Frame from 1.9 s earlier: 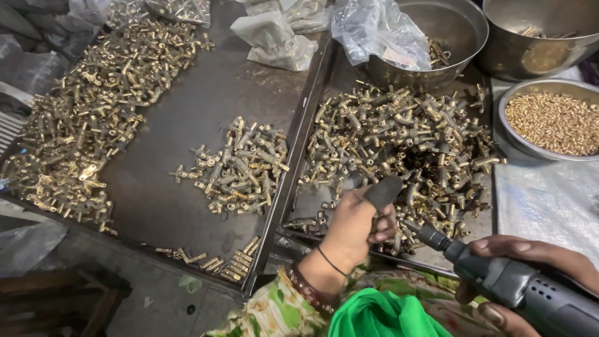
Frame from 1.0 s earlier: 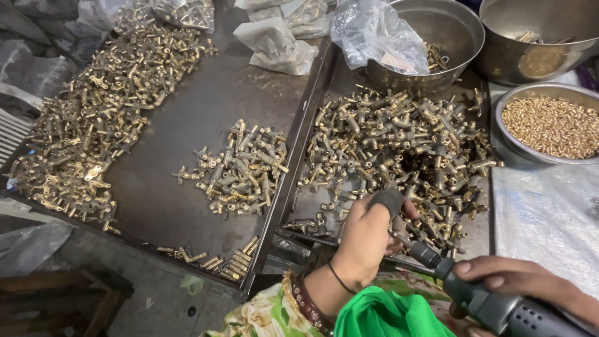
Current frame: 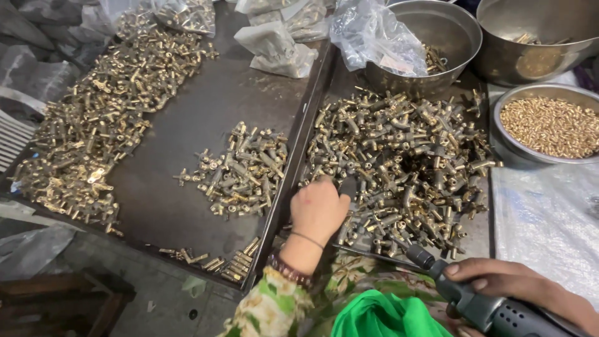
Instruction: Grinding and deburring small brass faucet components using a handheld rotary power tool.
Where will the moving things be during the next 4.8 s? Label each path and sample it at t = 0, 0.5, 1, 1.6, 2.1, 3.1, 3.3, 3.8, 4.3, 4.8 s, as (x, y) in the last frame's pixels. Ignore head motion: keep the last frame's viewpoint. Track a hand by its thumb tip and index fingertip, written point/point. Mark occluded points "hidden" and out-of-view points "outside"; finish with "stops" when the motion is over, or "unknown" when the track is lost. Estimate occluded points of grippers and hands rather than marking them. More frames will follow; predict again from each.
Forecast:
grey handheld rotary tool: (487, 312) (488, 299) (502, 291) (520, 260) (519, 259) (498, 272) (492, 271) (505, 276) (506, 281) (473, 320)
brass faucet component: hidden (353, 179) (385, 225) (390, 225) (396, 228) hidden hidden hidden hidden hidden
brass faucet component: hidden hidden hidden hidden hidden hidden hidden (373, 223) (387, 224) (394, 232)
left hand: (342, 194)/(329, 190) (343, 191)/(343, 179) (388, 190)/(403, 219) (381, 185)/(408, 211) (383, 215)/(408, 209) (325, 205)/(331, 190) (331, 208)/(345, 189) (378, 201)/(382, 202) (387, 193)/(398, 216) (395, 212)/(408, 226)
right hand: (507, 322)/(479, 288) (461, 307)/(472, 273) (475, 300)/(491, 262) (517, 289)/(513, 239) (525, 280)/(516, 235) (475, 289)/(488, 249) (471, 288)/(483, 250) (483, 288)/(500, 248) (480, 296)/(494, 253) (488, 326)/(463, 312)

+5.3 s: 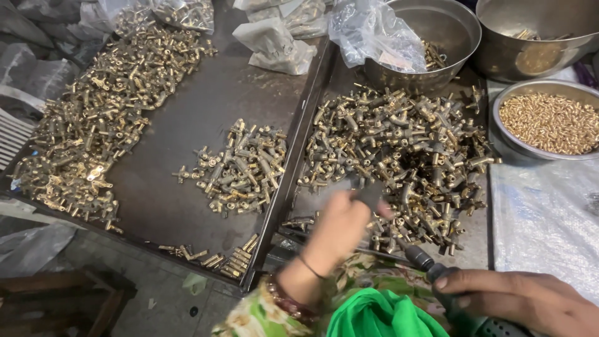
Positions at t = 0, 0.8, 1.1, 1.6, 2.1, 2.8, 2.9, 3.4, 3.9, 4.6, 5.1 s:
grey handheld rotary tool: (473, 319) (468, 312) (478, 309) (510, 285) (502, 297) (482, 323) (483, 324) (488, 321) (493, 310) (495, 295) (512, 301)
brass faucet component: hidden hidden (335, 169) (384, 216) (386, 227) (395, 237) (396, 238) (398, 238) hidden hidden hidden
left hand: (375, 192)/(386, 215) (327, 206)/(333, 188) (330, 195)/(344, 165) (377, 187)/(402, 189) (394, 200)/(405, 229) (396, 213)/(411, 233) (398, 213)/(414, 233) (401, 210)/(419, 230) (330, 201)/(329, 182) (393, 198)/(402, 216) (388, 188)/(409, 227)
right hand: (489, 321)/(469, 300) (494, 322)/(458, 297) (503, 328)/(470, 296) (480, 302)/(503, 262) (475, 305)/(492, 268) (504, 326)/(479, 311) (500, 329)/(474, 309) (497, 326)/(485, 305) (510, 312)/(496, 278) (470, 302)/(487, 266) (482, 310)/(498, 268)

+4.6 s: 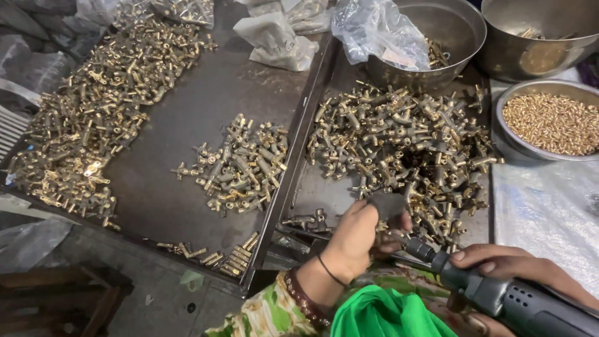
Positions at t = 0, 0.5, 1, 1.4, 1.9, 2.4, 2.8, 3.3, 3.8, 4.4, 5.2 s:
grey handheld rotary tool: (494, 294) (511, 301) (523, 251) (522, 251) (527, 266) (524, 288) (527, 289) (520, 251) (518, 253) (509, 255) (506, 257)
brass faucet component: (386, 229) (385, 226) (392, 227) (399, 231) (392, 225) (397, 230) (396, 231) (397, 232) hidden hidden hidden
small bunch of brass faucet components: (306, 221) (306, 221) (306, 221) (306, 221) (306, 221) (306, 221) (306, 221) (306, 221) (306, 221) (305, 209) (304, 200)
left hand: (393, 196)/(401, 215) (387, 186)/(409, 226) (385, 194)/(409, 211) (389, 217)/(413, 206) (384, 189)/(411, 205) (398, 198)/(423, 206) (391, 211)/(418, 206) (376, 225)/(406, 200) (297, 172)/(287, 143) (334, 197)/(331, 185) (317, 212)/(328, 190)
right hand: (469, 302)/(486, 266) (481, 309)/(497, 267) (524, 270)/(511, 230) (526, 260)/(500, 224) (534, 291)/(524, 244) (507, 309)/(518, 256) (500, 320)/(521, 267) (531, 262)/(512, 229) (507, 266)/(512, 230) (493, 274)/(500, 234) (488, 278)/(497, 237)

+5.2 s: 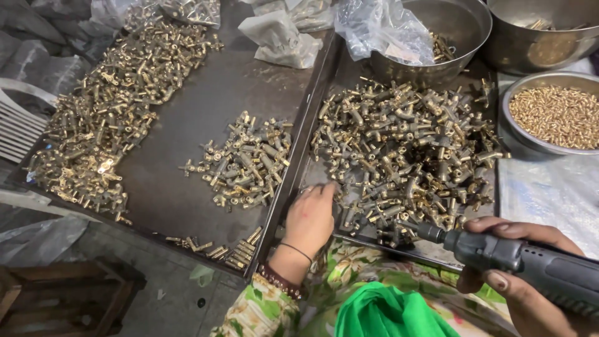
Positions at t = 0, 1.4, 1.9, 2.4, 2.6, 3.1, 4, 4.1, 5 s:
grey handheld rotary tool: (513, 256) (501, 285) (498, 283) (502, 283) (504, 287) (519, 256) (511, 264) (500, 276) (490, 301)
small bunch of brass faucet components: (309, 197) (265, 151) hidden hidden hidden hidden hidden hidden hidden
brass faucet component: hidden hidden (351, 194) (378, 221) (381, 222) (392, 228) hidden hidden hidden
left hand: (323, 208)/(334, 187) (306, 158)/(293, 158) (347, 207)/(352, 193) (388, 192)/(398, 219) (386, 190)/(399, 218) (388, 205)/(410, 214) (337, 185)/(336, 168) (340, 195)/(345, 173) (364, 202)/(361, 193)
right hand: (494, 277)/(504, 236) (474, 303)/(495, 259) (472, 297)/(489, 258) (476, 301)/(495, 255) (478, 304)/(495, 257) (522, 280)/(513, 236) (504, 285)/(517, 239) (487, 290)/(498, 248) (464, 308)/(480, 267)

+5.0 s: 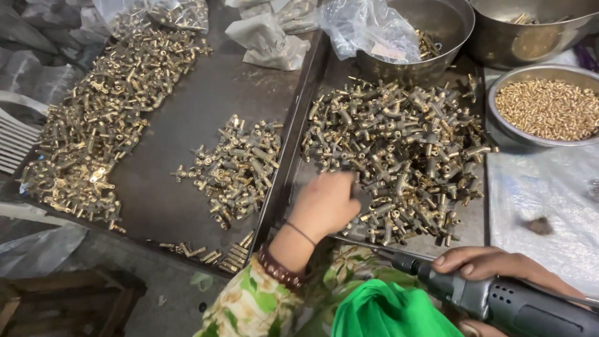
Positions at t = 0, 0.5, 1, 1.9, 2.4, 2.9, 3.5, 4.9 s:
grey handheld rotary tool: (477, 296) (493, 275) (498, 277) (514, 284) (511, 286) (503, 278) (481, 278) (480, 311)
brass faucet component: hidden (340, 179) (379, 220) (389, 230) (391, 233) hidden hidden hidden
brass faucet component: hidden hidden hidden hidden hidden hidden (363, 162) (387, 227)
left hand: (354, 202)/(351, 194) (342, 192)/(349, 178) (379, 188)/(389, 215) (388, 198)/(410, 215) (391, 201)/(412, 217) (270, 154)/(263, 142) (353, 173)/(359, 157) (397, 200)/(410, 224)
right hand: (453, 305)/(466, 263) (468, 295)/(482, 253) (475, 290)/(491, 246) (491, 300)/(504, 253) (487, 304)/(500, 253) (479, 296)/(494, 251) (462, 293)/(468, 255) (498, 317)/(481, 297)

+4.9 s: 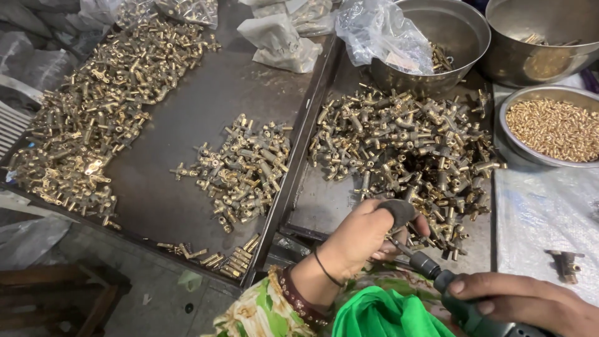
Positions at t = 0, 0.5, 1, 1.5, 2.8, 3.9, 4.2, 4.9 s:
grey handheld rotary tool: (487, 323) (506, 310) (477, 310) (478, 305) (490, 323) (473, 322) (471, 313) (474, 312)
brass faucet component: (397, 234) (268, 147) hidden hidden hidden hidden hidden hidden
brass faucet component: hidden hidden hidden (342, 189) (395, 235) hidden hidden hidden
left hand: (408, 208)/(421, 233) (292, 161)/(287, 156) (339, 205)/(349, 191) (340, 197)/(347, 178) (405, 207)/(420, 231) (356, 210)/(356, 196) (363, 211)/(360, 202) (359, 209)/(360, 200)
right hand: (505, 329)/(489, 309) (504, 294)/(484, 284) (496, 323)/(477, 297) (483, 318)/(473, 287) (512, 319)/(492, 305) (500, 326)/(469, 308) (493, 329)/(464, 297) (495, 327)/(466, 293)

